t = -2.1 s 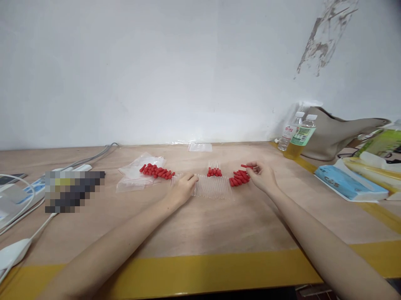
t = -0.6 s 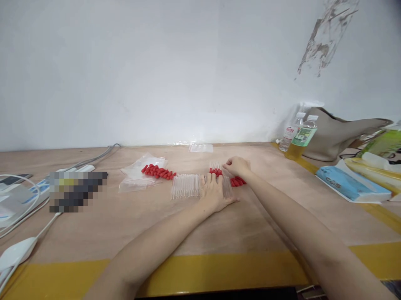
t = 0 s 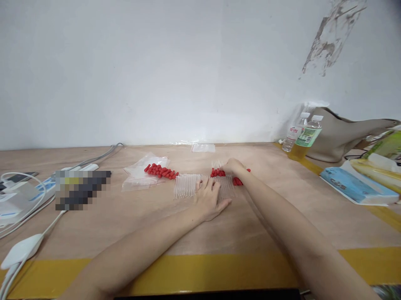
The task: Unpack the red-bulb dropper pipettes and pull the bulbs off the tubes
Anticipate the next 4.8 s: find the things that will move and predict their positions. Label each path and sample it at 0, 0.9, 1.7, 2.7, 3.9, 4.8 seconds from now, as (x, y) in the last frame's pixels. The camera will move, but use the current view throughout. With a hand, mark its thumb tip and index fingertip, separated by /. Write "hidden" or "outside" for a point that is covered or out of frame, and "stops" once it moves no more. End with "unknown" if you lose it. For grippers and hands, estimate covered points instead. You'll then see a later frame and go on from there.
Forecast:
red rubber bulb: hidden hidden (218, 196) (253, 169) hidden hidden
clear dropper tube: hidden (211, 194) (211, 195) (203, 185) hidden hidden
left hand: (230, 199)/(221, 188) (208, 193)/(212, 193) (206, 193)/(205, 198) (201, 187)/(206, 187) (206, 195)/(208, 187) (210, 197)/(214, 195)
right hand: (220, 170)/(225, 173) (216, 196)/(214, 194) (224, 198)/(216, 196) (249, 169)/(249, 168) (224, 173)/(226, 174) (217, 198)/(216, 198)

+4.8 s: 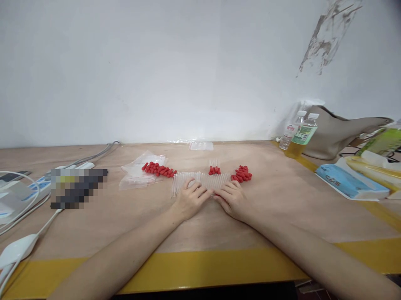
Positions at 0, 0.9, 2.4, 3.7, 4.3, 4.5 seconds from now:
red rubber bulb: hidden (218, 196) (251, 168) hidden hidden hidden
clear dropper tube: (211, 193) (210, 195) (204, 183) hidden hidden hidden
red rubber bulb: hidden hidden hidden (216, 167) (214, 191) (215, 192)
clear dropper tube: hidden hidden hidden (206, 162) (208, 191) (208, 192)
left hand: (208, 194)/(212, 192) (206, 195)/(205, 198) (209, 191)/(210, 187) (198, 187)/(203, 173) (208, 194)/(210, 191) (208, 194)/(208, 195)
right hand: (215, 196)/(214, 196) (222, 197)/(214, 194) (248, 166)/(247, 167) (218, 169)/(217, 169) (214, 194)/(212, 189) (215, 194)/(213, 193)

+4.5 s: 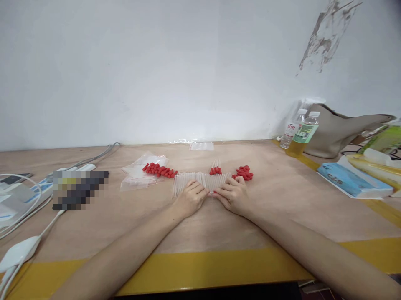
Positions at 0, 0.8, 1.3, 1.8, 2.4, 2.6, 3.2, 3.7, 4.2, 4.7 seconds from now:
red rubber bulb: (216, 193) (233, 178) (246, 162) (249, 167) hidden hidden hidden hidden hidden hidden
clear dropper tube: (209, 193) (199, 186) (205, 180) (208, 182) hidden hidden hidden hidden hidden hidden
red rubber bulb: hidden hidden hidden (220, 171) (220, 171) (221, 171) (226, 169) (218, 190) (214, 195) (216, 196)
clear dropper tube: hidden hidden hidden hidden (219, 164) (219, 164) (218, 165) (207, 190) (208, 194) (209, 196)
left hand: (209, 195)/(209, 195) (197, 186)/(197, 189) (203, 181)/(209, 181) (216, 192)/(214, 190) (198, 192)/(200, 188) (198, 193)/(200, 188) (198, 190)/(201, 178) (204, 191)/(208, 187) (204, 194)/(204, 195) (205, 196)/(204, 197)
right hand: (216, 194)/(214, 193) (233, 180)/(229, 178) (245, 163)/(247, 163) (243, 167)/(245, 168) (225, 163)/(229, 168) (213, 170)/(221, 172) (222, 171)/(225, 173) (219, 193)/(218, 188) (214, 193)/(213, 193) (221, 194)/(214, 194)

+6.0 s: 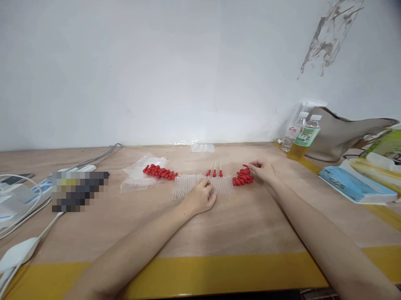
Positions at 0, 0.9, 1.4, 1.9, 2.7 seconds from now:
red-bulb dropper pipette: (221, 171) (221, 171) (219, 171) (218, 189) (215, 199)
left hand: (215, 193)/(215, 192) (211, 199)/(213, 187) (210, 197)/(211, 187) (207, 193)/(212, 181) (211, 198)/(213, 201)
right hand: (246, 165)/(248, 166) (230, 163)/(234, 167) (218, 172)/(222, 173) (223, 190)/(221, 188) (221, 201)/(216, 197)

